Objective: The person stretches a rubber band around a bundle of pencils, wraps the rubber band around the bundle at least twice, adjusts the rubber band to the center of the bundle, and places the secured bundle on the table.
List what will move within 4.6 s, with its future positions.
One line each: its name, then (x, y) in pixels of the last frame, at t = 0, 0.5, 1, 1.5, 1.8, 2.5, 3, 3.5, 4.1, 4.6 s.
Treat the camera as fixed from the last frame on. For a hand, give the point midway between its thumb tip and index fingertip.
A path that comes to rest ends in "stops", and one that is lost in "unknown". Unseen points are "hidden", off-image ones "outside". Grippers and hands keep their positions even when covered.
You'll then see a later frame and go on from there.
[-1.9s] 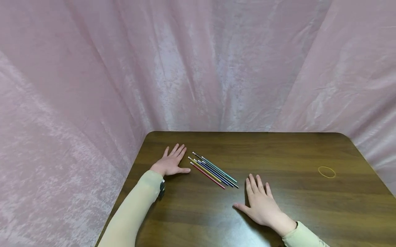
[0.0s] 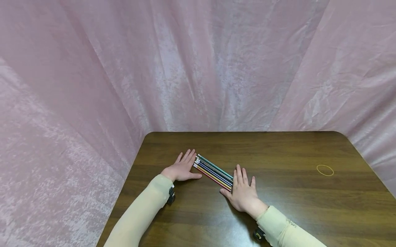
left hand: (197, 163) (198, 163) (198, 164) (195, 168) (194, 171) (200, 169) (209, 172) (208, 174) (209, 176) (208, 178)
right hand: (226, 179) (226, 179) (227, 180) (229, 176) (229, 173) (227, 170) (220, 174) (220, 175) (220, 178) (220, 180)

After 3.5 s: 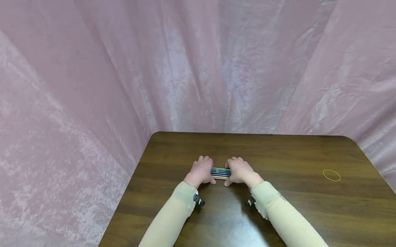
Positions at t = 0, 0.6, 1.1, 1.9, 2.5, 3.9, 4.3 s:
bundle of colored pencils: (221, 174) (220, 175) (220, 176) (222, 174) (222, 168) stops
left hand: (212, 174) (212, 177) (212, 179) (215, 175) (218, 169) stops
right hand: (224, 176) (224, 179) (224, 181) (225, 177) (228, 169) (245, 165) (241, 166)

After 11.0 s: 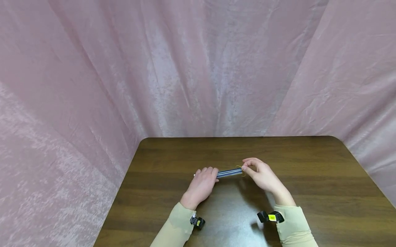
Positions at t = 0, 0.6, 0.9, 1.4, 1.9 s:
yellow rubber band: (241, 171) (234, 169) (232, 167) (237, 171) (231, 174)
right hand: (241, 168) (236, 172) (232, 172) (229, 176) (223, 187)

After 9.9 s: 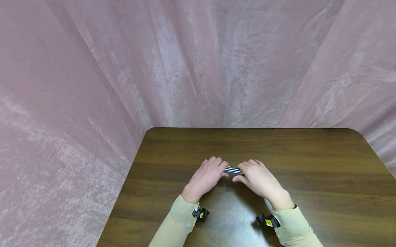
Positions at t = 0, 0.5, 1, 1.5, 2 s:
yellow rubber band: (241, 172) (238, 171) (234, 170) (237, 172) (233, 170)

